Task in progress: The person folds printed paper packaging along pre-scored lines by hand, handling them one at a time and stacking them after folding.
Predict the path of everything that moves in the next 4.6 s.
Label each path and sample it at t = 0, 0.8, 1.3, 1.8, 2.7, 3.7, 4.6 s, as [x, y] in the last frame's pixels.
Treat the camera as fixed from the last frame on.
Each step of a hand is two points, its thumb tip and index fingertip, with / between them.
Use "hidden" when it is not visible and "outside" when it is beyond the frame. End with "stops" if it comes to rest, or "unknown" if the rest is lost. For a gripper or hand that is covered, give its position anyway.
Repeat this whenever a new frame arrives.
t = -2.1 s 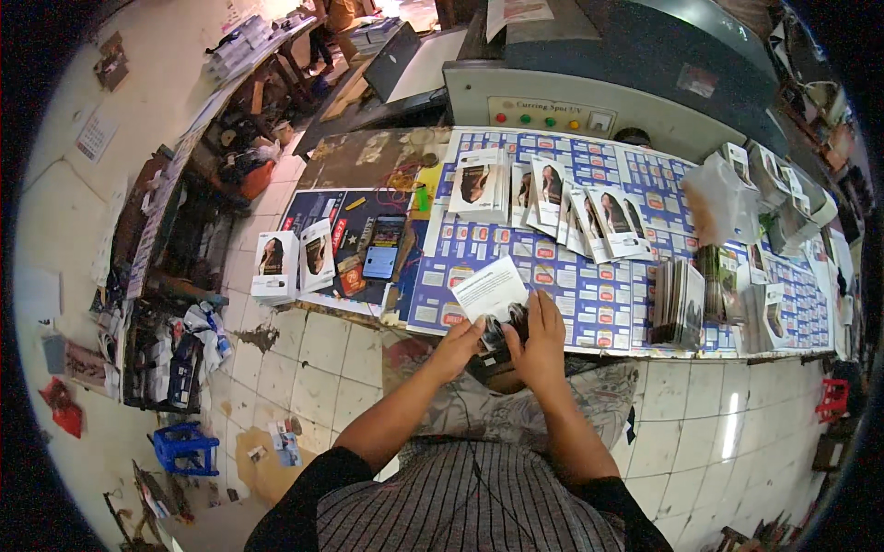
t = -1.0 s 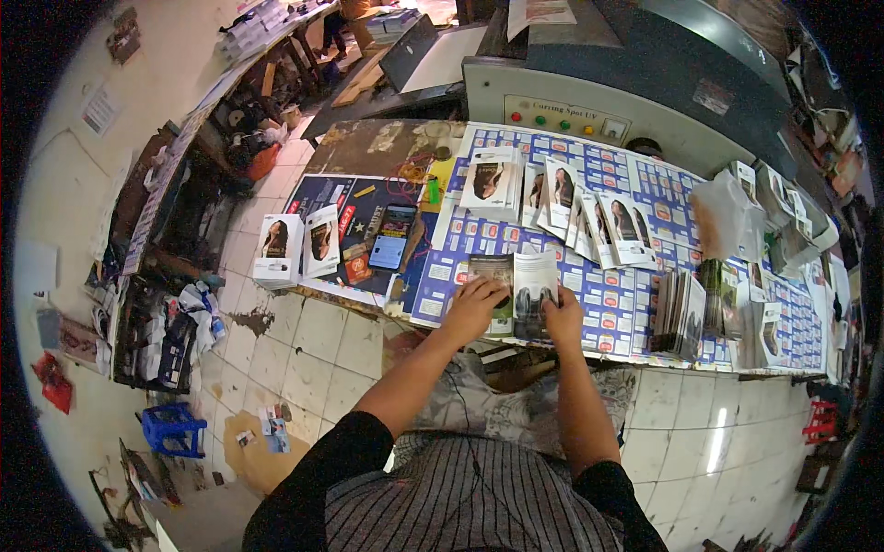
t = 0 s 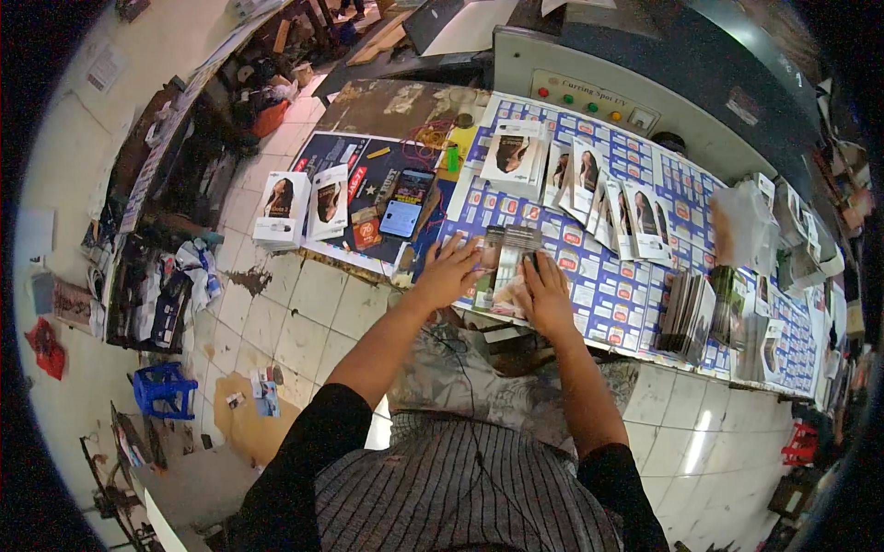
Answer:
right hand: [516, 287]/[528, 256] [503, 285]/[506, 257] [505, 282]/[506, 255] [507, 280]/[508, 254] [538, 303]/[549, 270] [559, 252]/[565, 227] [504, 273]/[523, 263]

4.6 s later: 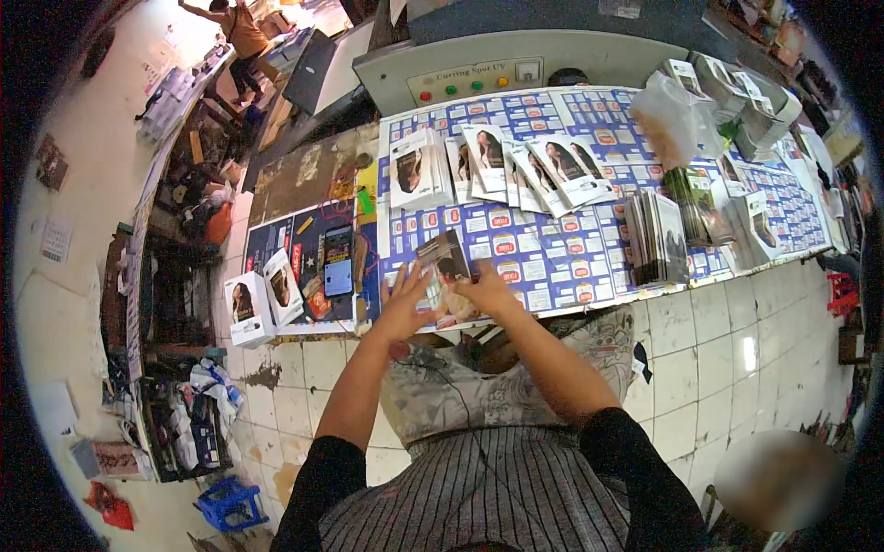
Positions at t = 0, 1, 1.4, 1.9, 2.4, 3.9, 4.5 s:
printed paper brochure: [447, 277] [591, 165] stops
printed paper brochure: hidden [668, 222] [553, 245] [459, 292] [439, 293] [479, 272] [462, 279]
left hand: [440, 314]/[428, 268] [445, 307]/[429, 272] [473, 307]/[463, 286] [461, 311]/[468, 307] [417, 290]/[449, 280] [483, 297]/[476, 265] [436, 290]/[432, 270]
right hand: [452, 283]/[470, 264] [659, 227]/[684, 211] [571, 293]/[569, 259] [484, 309]/[499, 276] [477, 307]/[477, 294] [511, 258]/[502, 256] [475, 281]/[472, 257]

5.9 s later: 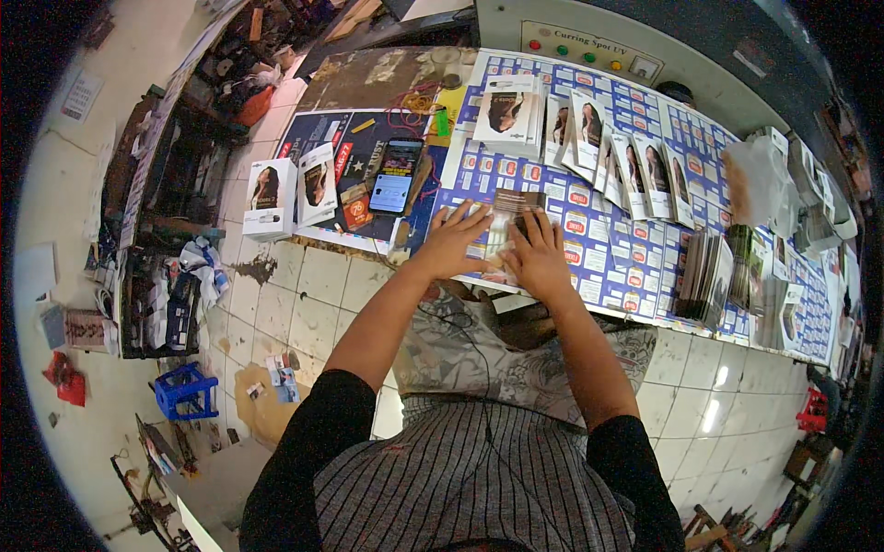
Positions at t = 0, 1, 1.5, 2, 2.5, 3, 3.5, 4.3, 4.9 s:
left hand: [488, 265]/[489, 213] [487, 263]/[489, 213] [488, 266]/[489, 213] [487, 265]/[489, 215] [486, 264]/[489, 214] [488, 267]/[492, 217] [477, 264]/[506, 220] [480, 264]/[511, 220] [478, 264]/[497, 218]
right hand: [505, 251]/[514, 222] [507, 247]/[514, 222] [508, 246]/[514, 220] [509, 245]/[513, 223] [509, 245]/[514, 222] [593, 232]/[612, 216] [560, 240]/[574, 217] [560, 251]/[558, 227] [552, 246]/[551, 221]

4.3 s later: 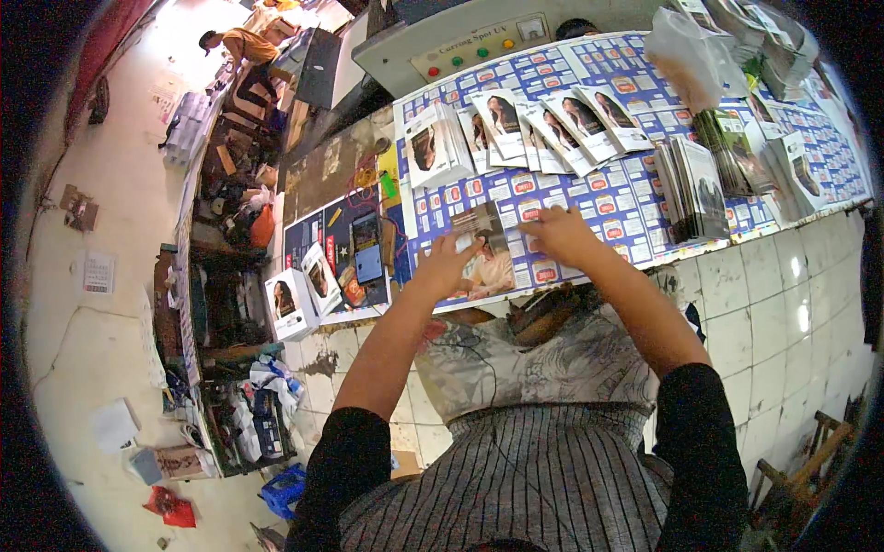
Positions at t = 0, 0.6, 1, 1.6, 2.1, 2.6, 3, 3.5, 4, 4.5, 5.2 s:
printed paper brochure: [483, 251] [484, 250] [481, 252] [531, 185] [617, 118] [621, 111] stops
printed paper brochure: hidden hidden hidden hidden hidden [652, 187] [504, 257] [479, 261] [482, 247] [497, 246] [486, 247]
left hand: [473, 288]/[482, 237] [474, 288]/[471, 241] [474, 288]/[470, 242] [483, 281]/[465, 243] [481, 279]/[467, 247] [496, 272]/[483, 247] [490, 268]/[506, 266] [468, 274]/[486, 264] [456, 264]/[443, 256] [501, 265]/[496, 237] [468, 256]/[463, 233]
right hand: [535, 242]/[524, 222] [525, 242]/[512, 220] [529, 194]/[527, 164] [544, 206]/[548, 199] [603, 154]/[616, 138] [650, 237]/[652, 203] [535, 270]/[555, 233] [509, 291]/[505, 265] [521, 250]/[527, 236] [531, 243]/[534, 230] [500, 248]/[498, 224]

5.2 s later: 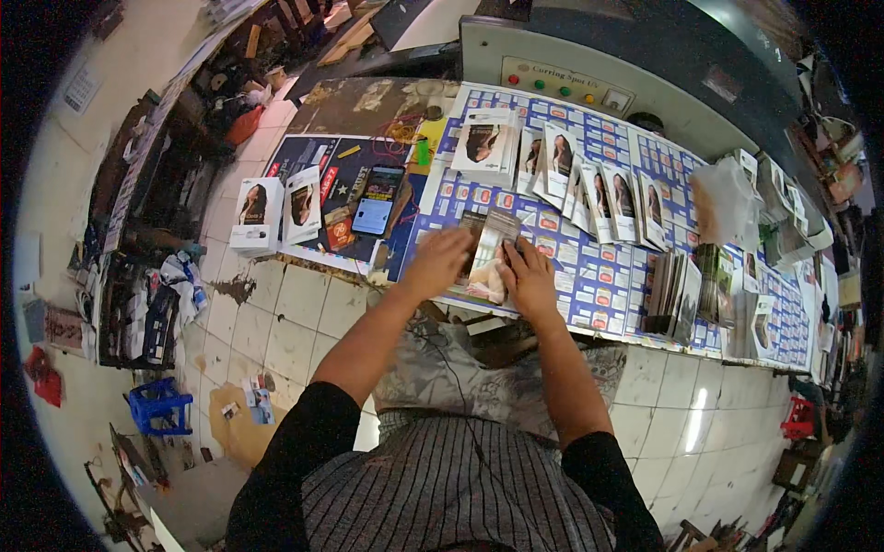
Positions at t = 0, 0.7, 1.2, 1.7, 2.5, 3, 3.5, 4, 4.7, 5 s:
printed paper brochure: [486, 255] [476, 255] [478, 256] [478, 254] [473, 253] [473, 254] [469, 254] [472, 254] [484, 245] [651, 174]
left hand: [464, 255]/[470, 232] [454, 267]/[457, 234] [456, 277]/[456, 235] [456, 277]/[456, 235] [451, 276]/[453, 238] [446, 276]/[447, 236] [448, 274]/[452, 230] [445, 274]/[464, 234] [459, 271]/[457, 232] [459, 278]/[458, 239]
right hand: [501, 263]/[508, 241] [476, 270]/[483, 238] [472, 272]/[482, 241] [471, 271]/[482, 238] [538, 243]/[557, 221] [499, 287]/[502, 251] [522, 224]/[529, 201] [521, 304]/[512, 277] [489, 262]/[497, 255] [646, 210]/[656, 194]

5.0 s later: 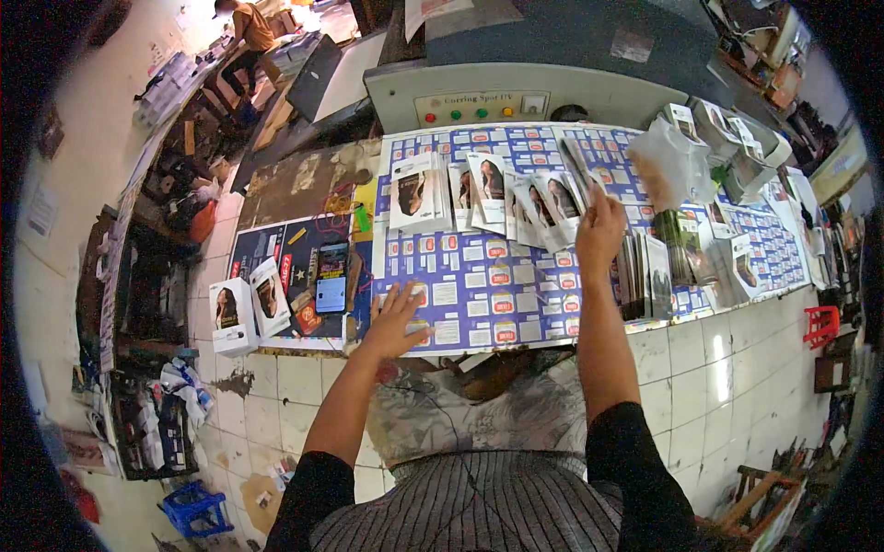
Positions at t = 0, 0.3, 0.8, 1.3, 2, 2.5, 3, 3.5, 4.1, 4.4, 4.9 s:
printed paper brochure: [581, 172] [596, 194] [541, 197] [559, 197] stops
printed paper brochure: hidden hidden hidden [653, 272] [437, 305] [447, 318] [440, 319] [427, 316] [459, 304] [463, 302] [447, 306]
fanned bunch of folded brochures: [544, 210] [544, 210] [509, 211] [516, 214] stops
left hand: [431, 329]/[421, 292] [434, 332]/[422, 294] [435, 337]/[421, 294] [434, 330]/[419, 289] [433, 306]/[439, 302] [434, 326]/[441, 318] [434, 326]/[441, 314] [405, 319]/[431, 309] [424, 308]/[408, 289] [458, 317]/[458, 294] [450, 337]/[449, 296]
right hand: [589, 208]/[594, 189] [578, 211]/[603, 196] [519, 222]/[549, 195] [617, 240]/[654, 224] [492, 312]/[496, 281] [507, 322]/[523, 290] [455, 347]/[481, 305] [449, 360]/[446, 339] [497, 301]/[504, 292] [501, 301]/[504, 290] [462, 309]/[460, 284]

